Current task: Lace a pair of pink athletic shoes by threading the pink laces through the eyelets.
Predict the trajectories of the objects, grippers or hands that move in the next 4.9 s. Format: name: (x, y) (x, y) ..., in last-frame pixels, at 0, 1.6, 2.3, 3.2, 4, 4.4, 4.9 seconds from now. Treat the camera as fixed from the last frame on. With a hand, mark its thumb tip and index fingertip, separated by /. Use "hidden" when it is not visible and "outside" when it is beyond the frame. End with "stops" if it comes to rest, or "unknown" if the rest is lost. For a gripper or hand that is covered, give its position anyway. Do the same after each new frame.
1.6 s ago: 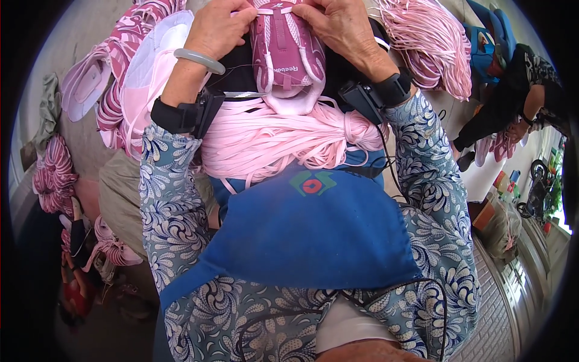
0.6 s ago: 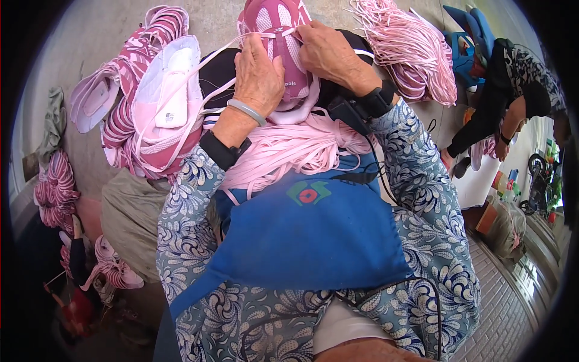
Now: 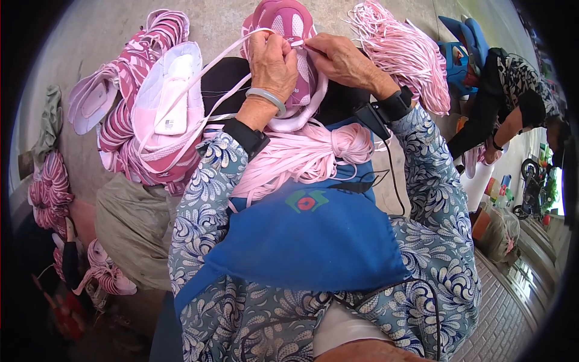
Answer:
pink Reebok shoe upper: (291, 60) (283, 55) (289, 56) (291, 57) (282, 57) stops
pink shoelace: (295, 43) (286, 41) (275, 44) (317, 74) (299, 97) (299, 99) (278, 67)
left hand: (293, 50)/(286, 48) (267, 54)/(262, 39) (271, 51)/(274, 40) (373, 142)/(364, 142) (266, 35)/(262, 31) (254, 41)/(249, 45) (283, 75)/(286, 86)
right hand: (315, 53)/(306, 42) (273, 78)/(276, 72) (280, 53)/(287, 48) (364, 65)/(353, 92) (332, 173)/(323, 184) (335, 195)/(328, 203) (305, 84)/(305, 82)

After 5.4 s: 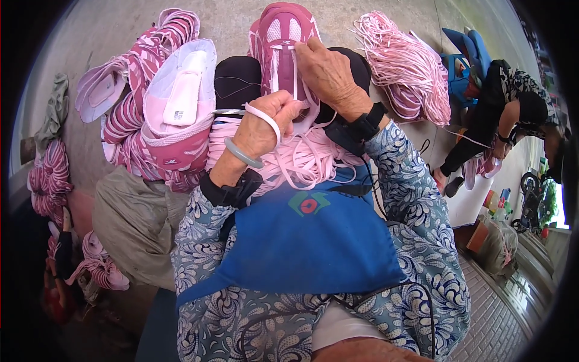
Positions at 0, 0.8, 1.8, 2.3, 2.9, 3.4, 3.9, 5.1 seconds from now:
pink shoelace: (285, 77) (298, 91) (293, 54) (292, 59) (287, 57) (285, 56) (289, 59) (276, 65)
left hand: (302, 106)/(293, 118) (347, 144)/(331, 165) (55, 244)/(54, 242) (32, 250)/(28, 235) (264, 76)/(264, 78) (261, 54)/(254, 54) (262, 53)/(261, 61) (238, 65)/(242, 70)
right hand: (305, 59)/(305, 50) (303, 52)/(287, 41) (374, 49)/(370, 50) (379, 45)/(382, 44) (318, 86)/(320, 83) (337, 84)/(346, 79) (328, 65)/(326, 65) (313, 64)/(314, 67)

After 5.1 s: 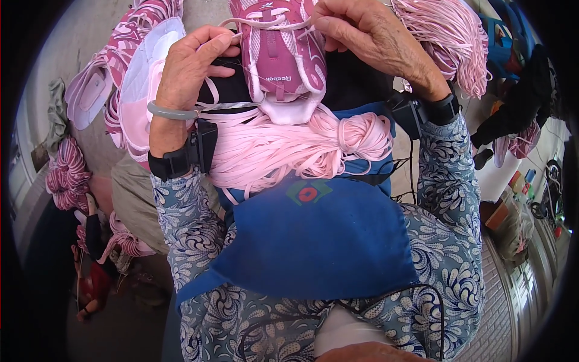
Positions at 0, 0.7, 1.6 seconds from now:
pink shoelace: (276, 25) (263, 18) (274, 9)
left hand: (227, 32)/(236, 34) (236, 25)/(239, 26) (245, 22)/(243, 20)
right hand: (326, 24)/(327, 26) (299, 26)/(302, 15) (336, 23)/(337, 22)

